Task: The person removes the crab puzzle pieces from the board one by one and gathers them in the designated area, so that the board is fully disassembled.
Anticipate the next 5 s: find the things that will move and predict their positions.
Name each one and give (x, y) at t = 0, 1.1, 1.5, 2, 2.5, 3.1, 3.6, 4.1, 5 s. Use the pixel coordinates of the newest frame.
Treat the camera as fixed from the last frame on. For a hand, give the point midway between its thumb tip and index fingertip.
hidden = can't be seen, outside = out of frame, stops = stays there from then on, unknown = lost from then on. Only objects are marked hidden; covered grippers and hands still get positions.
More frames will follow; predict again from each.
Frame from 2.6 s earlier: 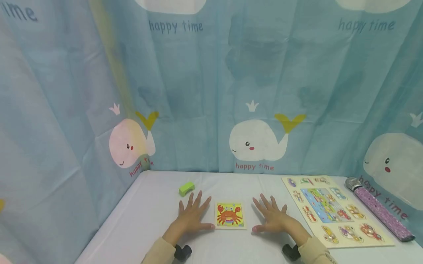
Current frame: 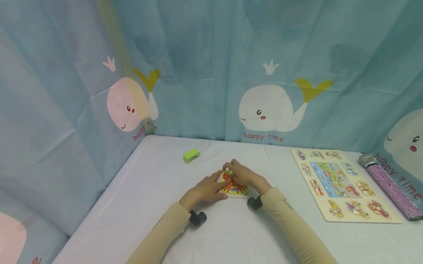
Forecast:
jigsaw piece with open red crab claw: (227, 175) (252, 169) (259, 172) stops
right hand: (223, 175) (252, 166) (259, 168) (258, 170) (250, 170) (226, 180) (226, 180) (226, 180) (230, 175)

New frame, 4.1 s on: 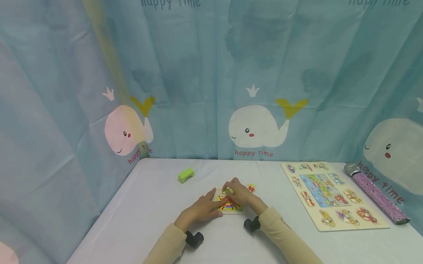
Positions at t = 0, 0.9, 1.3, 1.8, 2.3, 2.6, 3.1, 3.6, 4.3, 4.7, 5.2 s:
yellow jigsaw piece with crab eyes: (229, 191) (228, 191) (230, 189) (259, 183) (262, 185) stops
right hand: (221, 195) (224, 190) (229, 187) (258, 180) (263, 184) (262, 184) (247, 183) (229, 195) (229, 195) (229, 193) (232, 188)

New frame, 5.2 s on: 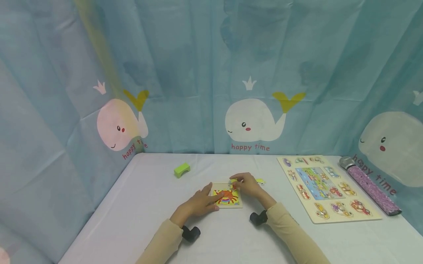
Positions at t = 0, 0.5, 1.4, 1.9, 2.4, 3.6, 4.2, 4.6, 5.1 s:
jigsaw piece with round red crab claw: (235, 183) (259, 177) (272, 180) stops
jigsaw piece with crab side and legs: (217, 193) (217, 193) (217, 193) (217, 193) (217, 193) (217, 193) (219, 193) (227, 183) (250, 185)
right hand: (228, 183) (257, 174) (271, 178) (268, 177) (220, 189) (215, 193) (217, 192) (226, 182) (248, 184)

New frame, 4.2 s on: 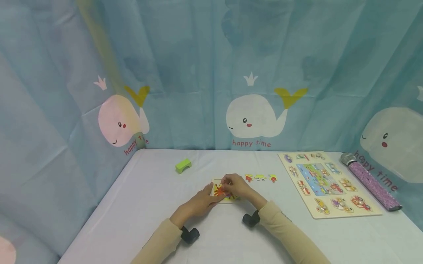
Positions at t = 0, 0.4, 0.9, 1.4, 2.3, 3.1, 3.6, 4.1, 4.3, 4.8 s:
jigsaw piece with crab side and legs: (219, 189) (228, 179) (250, 181) (251, 186) stops
right hand: (218, 187) (227, 178) (249, 180) (250, 185) (238, 182) (222, 188) (222, 187) (222, 186) (223, 187) (227, 185)

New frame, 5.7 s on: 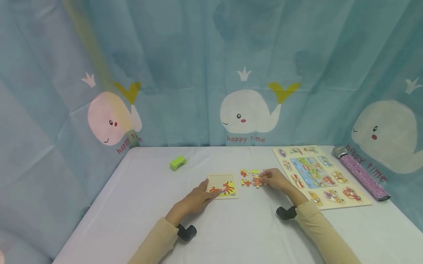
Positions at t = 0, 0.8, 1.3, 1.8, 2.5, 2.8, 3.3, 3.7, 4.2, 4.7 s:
jigsaw piece with crab side and legs: (230, 186) (230, 186) (229, 186) (229, 185) (230, 185) (229, 185) (230, 185) (230, 184) (243, 178) (266, 179)
right hand: (255, 181) (252, 180) (225, 185) (222, 188) (223, 188) (224, 191) (226, 188) (227, 186) (241, 178) (263, 179)

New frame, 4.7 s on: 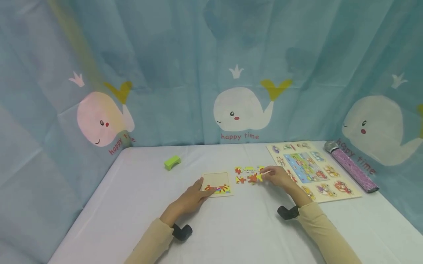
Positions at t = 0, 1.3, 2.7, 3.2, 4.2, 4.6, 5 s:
corner jigsaw piece with crab legs: (208, 189) (208, 189) (208, 191) (209, 190) (235, 185) (242, 193) (243, 192)
right hand: (257, 176) (231, 180) (205, 190) (206, 188) (233, 184) (241, 192) (242, 191)

